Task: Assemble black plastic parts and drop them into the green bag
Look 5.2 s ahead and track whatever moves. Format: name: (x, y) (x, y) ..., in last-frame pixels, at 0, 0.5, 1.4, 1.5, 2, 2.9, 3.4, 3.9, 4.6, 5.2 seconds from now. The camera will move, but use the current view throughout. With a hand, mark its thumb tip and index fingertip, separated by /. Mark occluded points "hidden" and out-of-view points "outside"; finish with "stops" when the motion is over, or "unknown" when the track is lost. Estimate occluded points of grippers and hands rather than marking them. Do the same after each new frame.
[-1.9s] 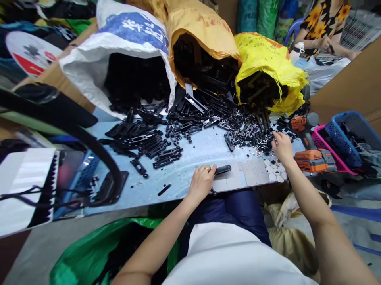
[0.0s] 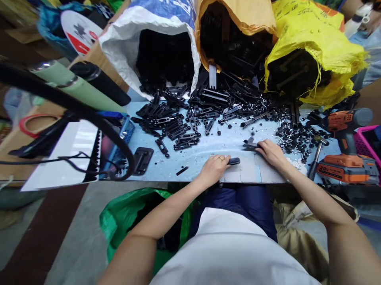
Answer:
black plastic bar with hinged link: (232, 162) (230, 161) (226, 167) (225, 167) (232, 163) (232, 163) (233, 163) (236, 164) (241, 167) (237, 162)
black forked plastic lever: (252, 146) (265, 139) (245, 174) (244, 175) (251, 174) (250, 172) (250, 172) (248, 172) (250, 176) (235, 162)
left hand: (226, 166)/(228, 158) (227, 164)/(227, 157) (239, 176)/(233, 163) (239, 176)/(233, 166) (229, 125)/(230, 126) (216, 157)/(216, 160) (218, 160)/(221, 158) (229, 168)/(231, 158) (239, 164)/(231, 166) (236, 172)/(235, 151)
right hand: (255, 155)/(256, 152) (260, 141)/(263, 142) (243, 174)/(246, 170) (243, 174)/(246, 170) (254, 163)/(255, 160) (267, 129)/(264, 126) (248, 162)/(248, 162) (247, 174)/(243, 165) (251, 177)/(262, 172) (228, 132)/(227, 125)

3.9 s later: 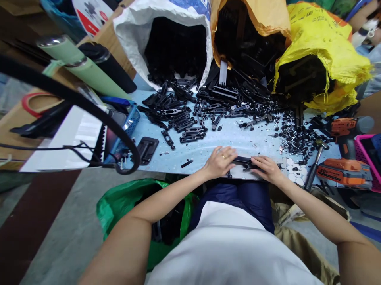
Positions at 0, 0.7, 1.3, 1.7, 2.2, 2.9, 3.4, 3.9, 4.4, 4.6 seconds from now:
black plastic bar with hinged link: (239, 161) (245, 165) (242, 158) (233, 131) (229, 135) stops
black forked plastic lever: (257, 168) (260, 171) (249, 156) hidden hidden hidden hidden hidden hidden hidden
black plastic channel bar: hidden hidden hidden (263, 83) (257, 90) (248, 152) (253, 157) (253, 157) (253, 157) (250, 146)
short black plastic link: hidden hidden hidden hidden (148, 108) (225, 158) (229, 172) (227, 174) (224, 175) (223, 176)
left hand: (234, 164)/(236, 154) (245, 161)/(236, 162) (243, 167)/(241, 148) (236, 126)/(230, 114) (166, 114)/(169, 111) (226, 161)/(225, 154) (227, 176)/(232, 172) unknown
right hand: (252, 171)/(247, 162) (257, 173)/(265, 170) (236, 129)/(235, 122) (261, 87)/(264, 83) (263, 99)/(266, 97) (247, 147)/(248, 137) unknown

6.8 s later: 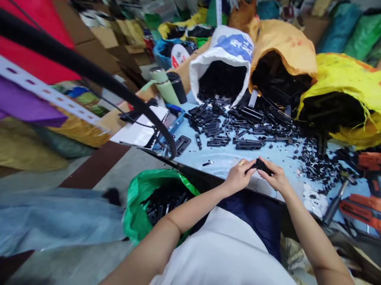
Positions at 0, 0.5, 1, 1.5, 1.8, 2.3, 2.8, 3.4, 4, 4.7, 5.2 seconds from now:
black plastic channel bar: (264, 167) (259, 170) (252, 177) (253, 173) (249, 172) (246, 174) (253, 174) (253, 172) (254, 173) (254, 174) (258, 176)
short black plastic link: (252, 166) (253, 159) (245, 162) hidden hidden hidden (244, 180) (243, 179) (243, 180) hidden hidden
black forked plastic lever: hidden hidden (279, 134) (287, 138) (272, 176) (274, 173) (275, 180) (277, 179) (277, 179) (276, 180) (273, 180)
left hand: (254, 168)/(257, 160) (254, 160)/(260, 154) (249, 173)/(257, 172) (251, 174)/(253, 168) (259, 179)/(258, 170) (258, 184)/(255, 174) (259, 140)/(262, 140) (241, 161)/(241, 162) (241, 167)/(244, 166) (260, 186)/(261, 174) (260, 185)/(261, 172)
right hand: (257, 170)/(255, 157) (257, 165)/(258, 151) (274, 136)/(285, 132) (281, 154)/(281, 147) (266, 186)/(268, 185) (265, 181)/(269, 182) (276, 179)/(276, 177) (275, 149)/(273, 148) (271, 174)/(270, 176) (267, 186)/(263, 175) (269, 185)/(266, 176)

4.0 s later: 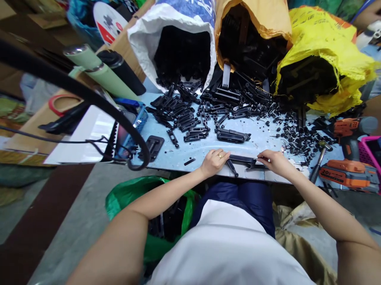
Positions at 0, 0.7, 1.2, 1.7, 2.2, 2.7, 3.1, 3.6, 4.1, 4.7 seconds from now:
black plastic channel bar: (242, 160) (242, 160) (246, 161) (253, 221) (240, 154) (235, 133) stops
black forked plastic lever: (260, 167) (263, 166) (260, 167) (275, 237) (248, 158) hidden hidden hidden hidden hidden
black plastic channel bar: hidden hidden hidden hidden hidden (224, 87) (240, 114) (245, 155) (250, 152) (255, 155)
short black plastic link: hidden hidden hidden hidden hidden (197, 132) (189, 140) (216, 139) (235, 147) (242, 149)
left hand: (227, 157)/(230, 155) (250, 171)/(249, 159) (249, 170)/(249, 158) (242, 205)/(247, 200) (243, 161)/(244, 150) (211, 133)/(212, 128) (191, 141)/(191, 135) (218, 142)/(219, 135) (236, 146)/(238, 138) (244, 152)/(247, 142)
right hand: (258, 159)/(257, 161) (255, 170)/(251, 160) (257, 169)/(254, 160) (273, 223)/(256, 207) (255, 111)/(254, 109) (226, 94)/(225, 82) (237, 117)/(235, 109) (247, 158)/(246, 149) (243, 154)/(235, 144) (250, 148)/(245, 135)

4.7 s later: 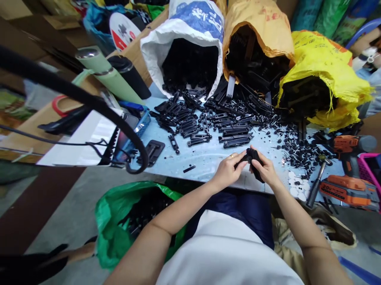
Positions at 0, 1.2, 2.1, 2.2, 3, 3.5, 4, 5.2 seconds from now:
black plastic channel bar: (255, 165) (247, 170) (236, 168) (236, 169) (234, 172) (243, 172) stops
short black plastic link: (243, 159) hidden hidden hidden hidden (230, 180) stops
black forked plastic lever: hidden (303, 122) (252, 180) (253, 179) (250, 178) (260, 182) stops
left hand: (246, 162)/(248, 152) (238, 167)/(246, 165) (245, 172)/(246, 168) (248, 177)/(246, 168) (251, 183)/(247, 170) (263, 132)/(264, 135) (227, 155)/(228, 157) (226, 165)/(223, 167)
right hand: (252, 159)/(247, 145) (295, 132)/(306, 123) (256, 181)/(259, 179) (253, 182)/(257, 180) (254, 180)/(257, 177) (270, 169)/(268, 166) (274, 142)/(274, 142) (312, 208)/(310, 208)

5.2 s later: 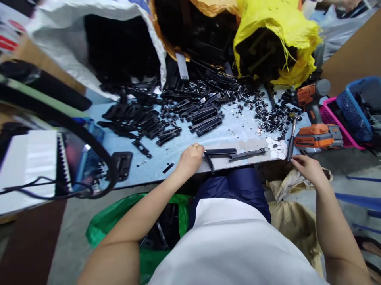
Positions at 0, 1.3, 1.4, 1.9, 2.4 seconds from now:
black plastic channel bar: (220, 152) (221, 150) (221, 150) (224, 150) (233, 183)
black forked plastic lever: (248, 154) (248, 154) (248, 154) (244, 153) (254, 186)
left hand: (202, 149)/(202, 153) (207, 153)/(211, 148) (207, 153)/(211, 147) (218, 164)/(222, 153) (225, 165)/(223, 169)
right hand: (291, 162)/(290, 162) (236, 144)/(234, 144) (237, 146)/(233, 146) (237, 157)/(233, 149) (251, 175)/(253, 172)

